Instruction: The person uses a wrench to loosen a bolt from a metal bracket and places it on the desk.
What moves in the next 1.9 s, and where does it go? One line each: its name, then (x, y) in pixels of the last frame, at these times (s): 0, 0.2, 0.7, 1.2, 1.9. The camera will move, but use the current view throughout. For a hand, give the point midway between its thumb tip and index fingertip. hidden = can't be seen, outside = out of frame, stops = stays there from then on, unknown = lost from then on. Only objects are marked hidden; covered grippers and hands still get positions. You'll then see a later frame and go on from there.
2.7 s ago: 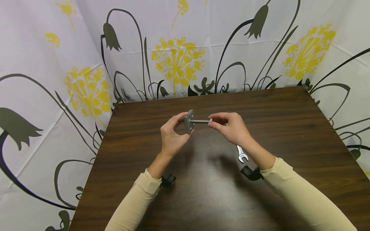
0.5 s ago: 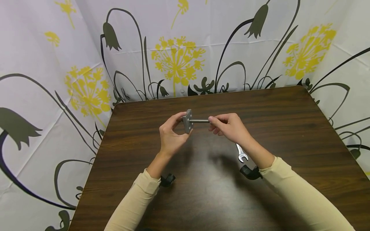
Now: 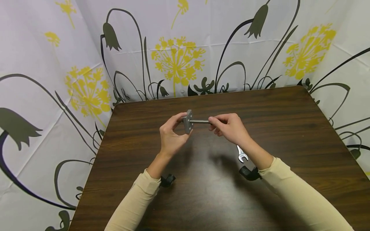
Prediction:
gray square metal bracket with holes: (188, 121) (188, 121) (188, 121) (187, 122) (190, 138)
silver hex bolt: (200, 121) (200, 121) (201, 122) (205, 120) (216, 134)
left hand: (182, 121) (182, 121) (182, 121) (180, 122) (182, 138)
right hand: (201, 121) (201, 122) (201, 123) (203, 123) (209, 140)

